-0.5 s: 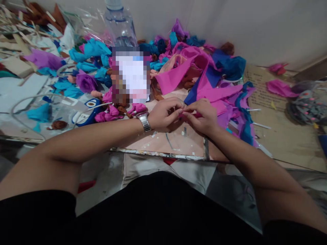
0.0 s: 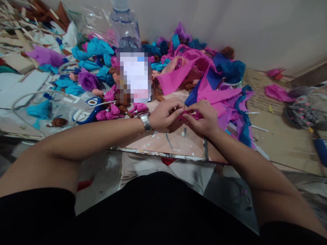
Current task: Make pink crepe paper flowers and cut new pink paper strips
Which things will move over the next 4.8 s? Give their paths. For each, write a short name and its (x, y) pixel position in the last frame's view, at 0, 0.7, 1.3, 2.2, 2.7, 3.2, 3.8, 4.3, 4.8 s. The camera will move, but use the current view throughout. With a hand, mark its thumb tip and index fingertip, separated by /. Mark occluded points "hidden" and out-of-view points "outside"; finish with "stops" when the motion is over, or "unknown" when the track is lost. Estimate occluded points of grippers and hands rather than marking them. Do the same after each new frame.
left hand: (185, 112)/(184, 113) (185, 112)/(183, 114) (188, 117)/(183, 116) (184, 108)/(184, 112) (185, 113)/(185, 117) (185, 113)/(188, 109) (185, 115)/(187, 112) (182, 118)/(183, 119) (181, 124)/(181, 123)

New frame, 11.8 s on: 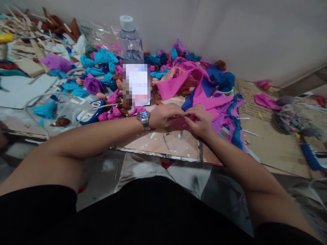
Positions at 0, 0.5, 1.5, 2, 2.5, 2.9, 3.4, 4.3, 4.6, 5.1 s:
right hand: (183, 116)/(183, 117) (182, 117)/(183, 117) (181, 118)/(181, 117) (180, 117)/(183, 117) (180, 122)/(184, 120) stops

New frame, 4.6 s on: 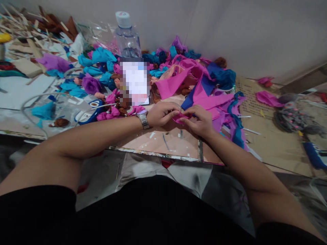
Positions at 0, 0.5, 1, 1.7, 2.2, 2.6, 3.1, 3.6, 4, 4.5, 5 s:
right hand: (178, 120)/(182, 116) (179, 119)/(180, 115) (179, 120)/(179, 118) (187, 117)/(188, 117) (182, 117)/(182, 116) (180, 119)/(181, 111) (181, 117)/(182, 117) (181, 117)/(181, 115) (180, 117)/(181, 116) (181, 118)/(180, 114) (184, 114)/(185, 113)

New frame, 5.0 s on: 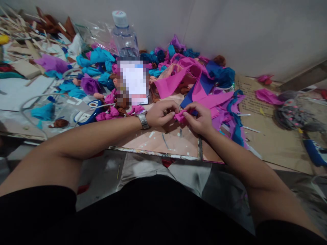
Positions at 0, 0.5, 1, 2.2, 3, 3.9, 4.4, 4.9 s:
left hand: (177, 114)/(178, 114) (176, 120)/(177, 119) (179, 125)/(176, 121) (179, 125)/(180, 125) (178, 118)/(182, 117) (177, 114)/(180, 112) (177, 116)/(175, 116) (178, 117)/(178, 118)
right hand: (183, 113)/(184, 112) (183, 113)/(184, 113) (183, 113)/(185, 113) (185, 113)/(186, 112) (187, 110)/(188, 110) stops

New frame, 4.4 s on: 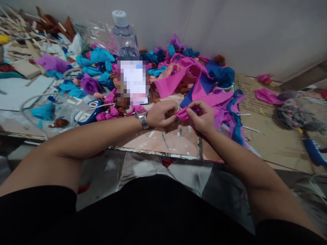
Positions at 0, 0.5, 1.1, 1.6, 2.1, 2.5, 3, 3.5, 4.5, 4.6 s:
small pink crepe paper piece: (183, 114) (184, 115) (184, 114) (183, 114) (183, 113) (182, 114) (181, 117) (179, 120) (174, 118) (173, 118)
left hand: (177, 116)/(175, 116) (178, 117)/(178, 118) (180, 122)/(181, 122) (179, 122)/(177, 121) (180, 122)/(181, 120) (179, 120)/(176, 120) (180, 117)/(180, 109) (181, 121)/(180, 116) (178, 111)/(176, 114) (178, 111)/(176, 115)
right hand: (187, 109)/(188, 108) (187, 109)/(188, 108) (185, 112)/(187, 112) (185, 112)/(186, 112) (185, 112)/(186, 111) (186, 112)/(186, 111) (183, 113)/(183, 113) (178, 118)/(179, 115) (174, 124)/(175, 118) (176, 120)/(176, 118)

